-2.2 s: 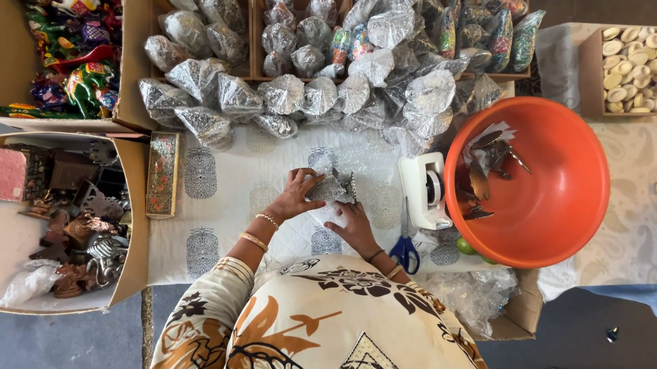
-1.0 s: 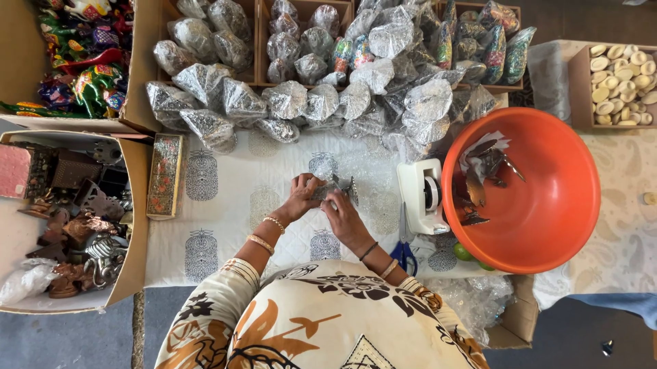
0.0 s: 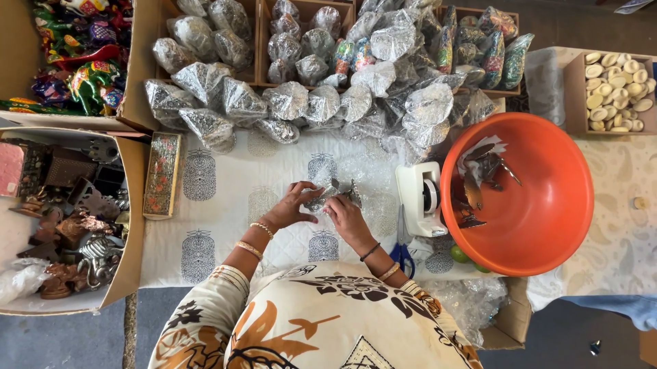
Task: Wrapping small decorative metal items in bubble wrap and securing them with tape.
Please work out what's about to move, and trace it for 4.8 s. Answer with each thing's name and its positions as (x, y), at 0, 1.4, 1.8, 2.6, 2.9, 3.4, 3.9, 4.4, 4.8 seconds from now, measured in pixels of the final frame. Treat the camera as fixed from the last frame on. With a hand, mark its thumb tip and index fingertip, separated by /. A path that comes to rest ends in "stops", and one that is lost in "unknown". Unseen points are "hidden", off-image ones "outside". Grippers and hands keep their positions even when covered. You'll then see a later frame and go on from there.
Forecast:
small silver metal ornament: (335, 195) (339, 197) (341, 205) (341, 211) (343, 210) (348, 210) stops
clear bubble wrap sheet: (343, 186) (349, 189) (348, 200) (347, 208) (350, 210) (355, 211) stops
left hand: (317, 224)/(324, 191) (328, 215)/(333, 188) (332, 226)/(341, 204) (333, 230)/(343, 207) (332, 230)/(343, 207) (334, 230)/(345, 211) (334, 231)/(349, 218) stops
right hand: (325, 210)/(328, 206) (333, 210)/(343, 191) (347, 205)/(351, 200) (348, 207)/(347, 199) (345, 222)/(349, 206) (349, 216)/(354, 206) (352, 216)/(356, 210) (340, 242)/(349, 237) (344, 237)/(349, 231)

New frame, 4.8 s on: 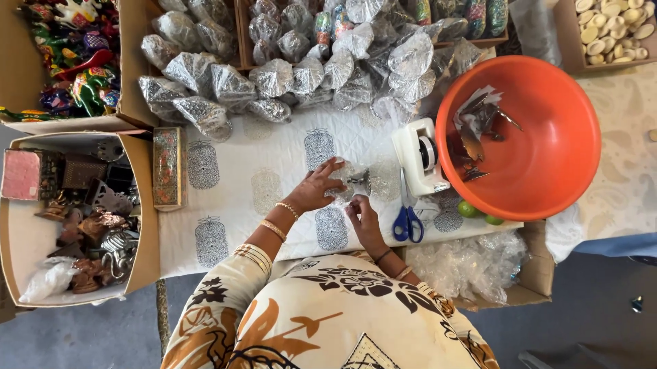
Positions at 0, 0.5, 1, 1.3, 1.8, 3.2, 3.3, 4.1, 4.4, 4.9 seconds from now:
right hand: (346, 209)/(351, 203) (345, 197)/(346, 191) (345, 197)/(347, 167) (345, 195)/(346, 177) (345, 191)/(348, 178) (348, 187)/(348, 178) (349, 188)/(348, 181) (344, 201)/(346, 187) (346, 194)/(347, 187) (348, 191)/(347, 186)

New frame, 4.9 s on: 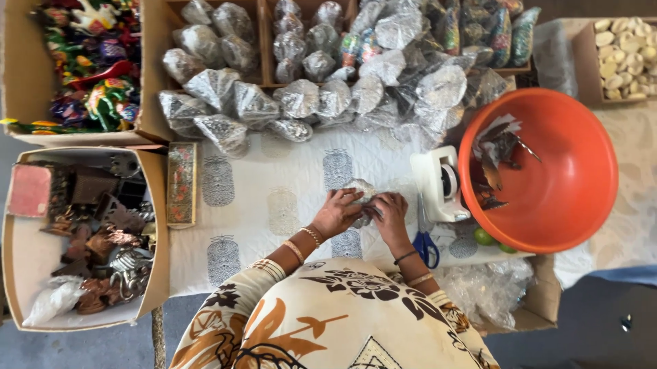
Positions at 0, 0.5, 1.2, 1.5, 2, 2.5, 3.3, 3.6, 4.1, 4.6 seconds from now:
clear bubble wrap sheet: (368, 201) (367, 199) (375, 199) (381, 200) stops
right hand: (367, 211)/(367, 206) (365, 209)/(375, 180) (376, 208)/(386, 187) (381, 226)/(396, 208) (383, 206)/(388, 202) (397, 207)/(398, 201) (457, 213)/(460, 214) (460, 215)/(465, 217) (462, 229)/(470, 228) (454, 223)/(453, 223)

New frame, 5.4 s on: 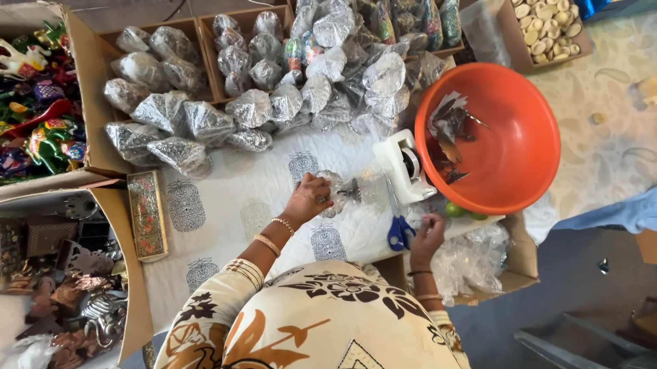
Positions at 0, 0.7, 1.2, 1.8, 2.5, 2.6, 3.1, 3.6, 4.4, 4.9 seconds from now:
left hand: (331, 206)/(327, 199) (330, 204)/(329, 197) (325, 204)/(330, 196) (327, 202)/(331, 193) (327, 203)/(332, 193) (327, 203)/(332, 188) (327, 202)/(334, 182) (327, 202)/(333, 183) (331, 203)/(332, 181) (338, 212)/(335, 186)
right hand: (426, 216)/(425, 217) (332, 205)/(335, 202) (332, 204)/(336, 198) (333, 204)/(346, 192) (335, 202)/(344, 189) (335, 205)/(345, 191) (335, 202)/(344, 189) (336, 202)/(346, 191) (335, 203)/(335, 193) (340, 201)/(339, 182)

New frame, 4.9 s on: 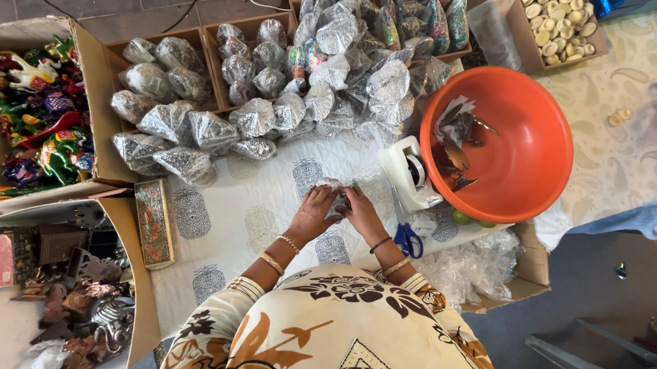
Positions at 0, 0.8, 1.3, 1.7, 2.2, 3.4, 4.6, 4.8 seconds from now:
right hand: (341, 207)/(339, 189) (338, 204)/(338, 191) (418, 195)/(419, 189) (430, 199)/(433, 192) (434, 198)/(437, 197) (427, 205)/(427, 205) (419, 209)/(418, 210) (354, 199)/(357, 200)

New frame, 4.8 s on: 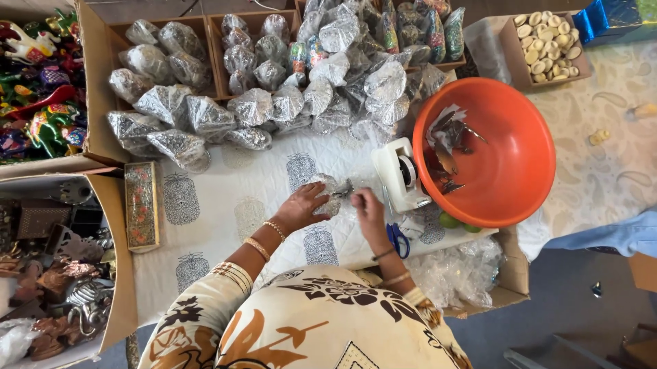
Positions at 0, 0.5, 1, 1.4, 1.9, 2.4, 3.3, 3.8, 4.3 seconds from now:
right hand: (352, 197)/(354, 199) (326, 186)/(332, 184) (327, 188)/(338, 177) (332, 188)/(338, 173) (340, 186)/(338, 183) (352, 190)/(352, 180) (331, 205)/(334, 190) (337, 213)/(331, 182) (336, 209)/(329, 180)

